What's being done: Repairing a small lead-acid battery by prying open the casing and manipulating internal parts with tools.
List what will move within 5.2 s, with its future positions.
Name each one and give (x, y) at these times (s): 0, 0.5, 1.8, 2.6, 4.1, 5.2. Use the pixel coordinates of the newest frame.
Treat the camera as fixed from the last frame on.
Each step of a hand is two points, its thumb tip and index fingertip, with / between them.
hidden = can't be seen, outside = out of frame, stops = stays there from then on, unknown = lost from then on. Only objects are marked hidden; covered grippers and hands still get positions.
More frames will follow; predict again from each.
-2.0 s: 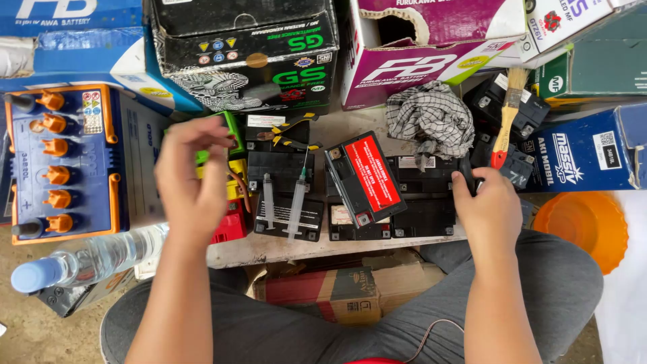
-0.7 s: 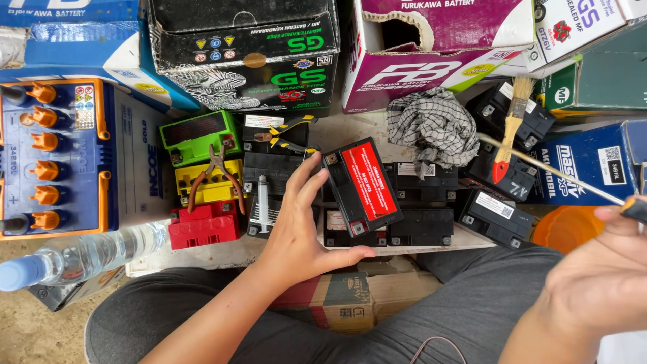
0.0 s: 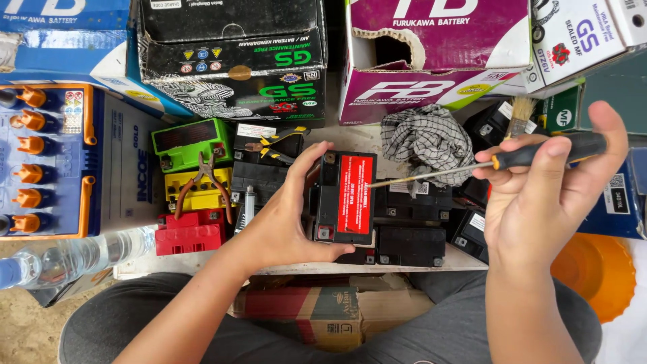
small black battery with red label: (346, 197) (349, 197) (337, 206) stops
long screwdriver with black and orange handle: (490, 164) (509, 141) (512, 211) (509, 226) (512, 209) (488, 189)
left hand: (348, 253)/(323, 147) (389, 253)/(332, 193) (327, 248)/(324, 163) (324, 247)/(325, 171) (330, 248)/(326, 174) (331, 248)/(331, 191)
right hand: (564, 139)/(590, 112) (570, 139)/(607, 118) (581, 207)/(629, 188) (579, 235)/(581, 228) (579, 201)/(610, 191) (543, 177)/(554, 175)

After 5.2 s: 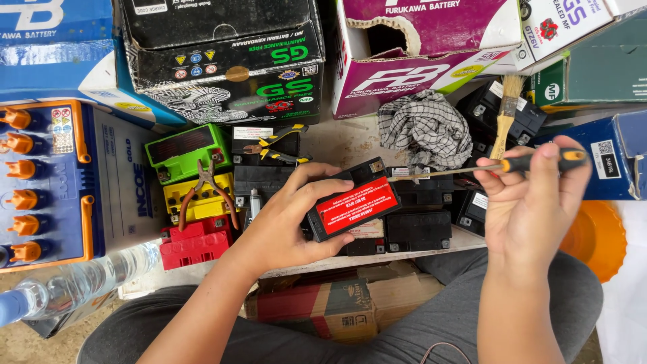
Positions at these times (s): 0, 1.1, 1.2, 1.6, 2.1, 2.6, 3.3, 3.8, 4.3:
long screwdriver with black and orange handle: (495, 167) (385, 308) (380, 310) (376, 312) (372, 317) (375, 318) (376, 315) (369, 308) (363, 314)
left hand: (351, 240)/(347, 183) (361, 231)/(319, 154) (360, 232)/(317, 153) stops
right hand: (550, 149)/(559, 146) (411, 357)/(413, 345) (397, 359)/(389, 345) outside/(381, 362) (378, 360)/(367, 344) (379, 361)/(372, 350) (386, 361)/(377, 352) (364, 329)/(347, 314) (357, 340)/(344, 324)

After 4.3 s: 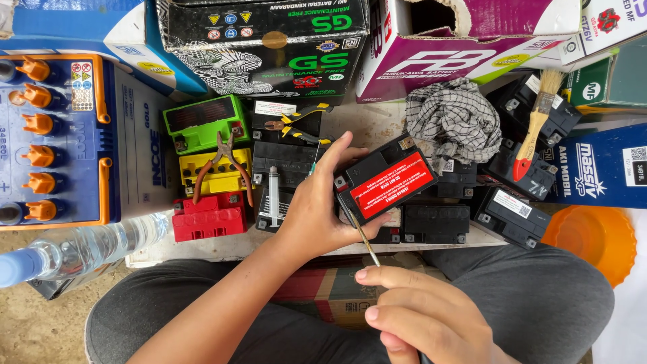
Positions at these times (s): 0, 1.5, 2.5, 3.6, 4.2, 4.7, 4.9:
small black battery with red label: (385, 179) (385, 180) (385, 179) (371, 180) stops
long screwdriver with black and orange handle: (398, 305) (394, 305) (387, 307) (569, 233) (554, 233) stops
left hand: (388, 220)/(347, 135) (386, 219)/(347, 135) (385, 220)/(348, 135) (356, 224)/(362, 151) stops
right hand: (392, 331)/(376, 314) (367, 359)/(409, 355) (339, 356)/(414, 352) outside/(549, 187) (601, 216)/(533, 204) (606, 222)/(542, 214) (604, 220)/(540, 212)

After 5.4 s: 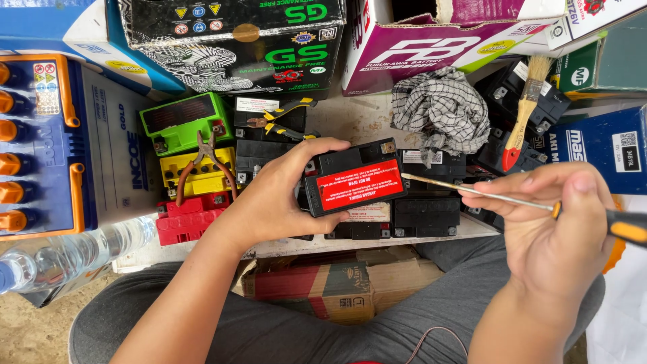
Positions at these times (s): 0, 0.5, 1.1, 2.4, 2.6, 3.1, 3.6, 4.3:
long screwdriver with black and orange handle: (544, 207) (516, 186) (530, 196) (396, 287) (378, 287) (367, 289) (369, 293) (354, 297)
left hand: (344, 219)/(346, 147) (344, 219)/(347, 147) (346, 220)/(347, 147) (359, 216)/(350, 145) stops
right hand: (573, 177)/(528, 191) (540, 155)/(502, 173) (562, 172)/(522, 178) (396, 327)/(375, 292) (371, 334)/(358, 297) (363, 348)/(353, 298) (367, 344)/(353, 287) (329, 335)/(331, 318)

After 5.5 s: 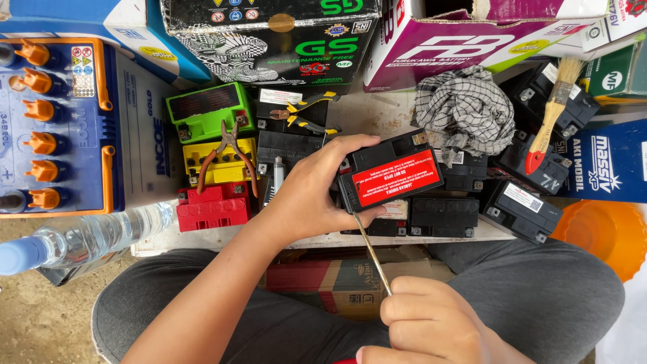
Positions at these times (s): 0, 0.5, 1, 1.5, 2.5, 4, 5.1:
long screwdriver with black and orange handle: (390, 295) (389, 300) (385, 297) (383, 297) (476, 200) (454, 194) (545, 212)
left hand: (379, 214)/(376, 141) (380, 215)/(375, 141) (380, 214)/(376, 141) (381, 214)/(376, 141) (379, 194)/(377, 142) (364, 210)/(370, 130) (400, 223)/(343, 120)
right hand: (357, 355)/(361, 353) (352, 355)/(426, 352) (342, 346)/(418, 352) (340, 343)/(417, 353) (444, 179)/(451, 149) (430, 169)/(426, 150) (621, 214)/(546, 157)

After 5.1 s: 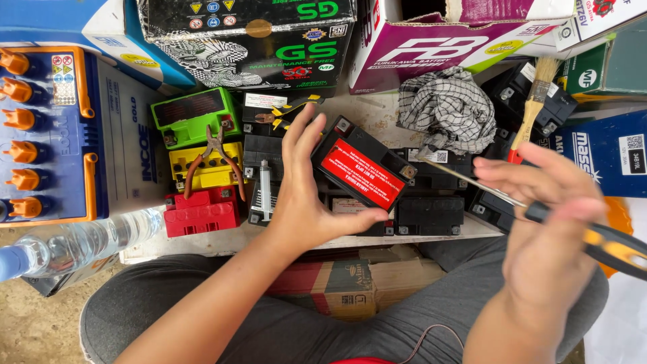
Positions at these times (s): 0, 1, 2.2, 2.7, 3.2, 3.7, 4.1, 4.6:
long screwdriver with black and orange handle: (522, 205) (538, 246) (519, 277) (520, 274) (522, 278) (510, 294) (496, 303) (515, 287)
left hand: (385, 221)/(325, 120) (396, 218)/(354, 146) (393, 216)/(353, 148) (394, 218)/(354, 149) (393, 218)/(354, 149) (397, 222)/(339, 144) stops
right hand: (588, 204)/(523, 152) (515, 234)/(513, 203) (475, 267)/(463, 256) (481, 262)/(467, 254) (484, 270)/(466, 260) (477, 281)/(457, 267) (476, 294)/(445, 273) (480, 281)/(457, 263)

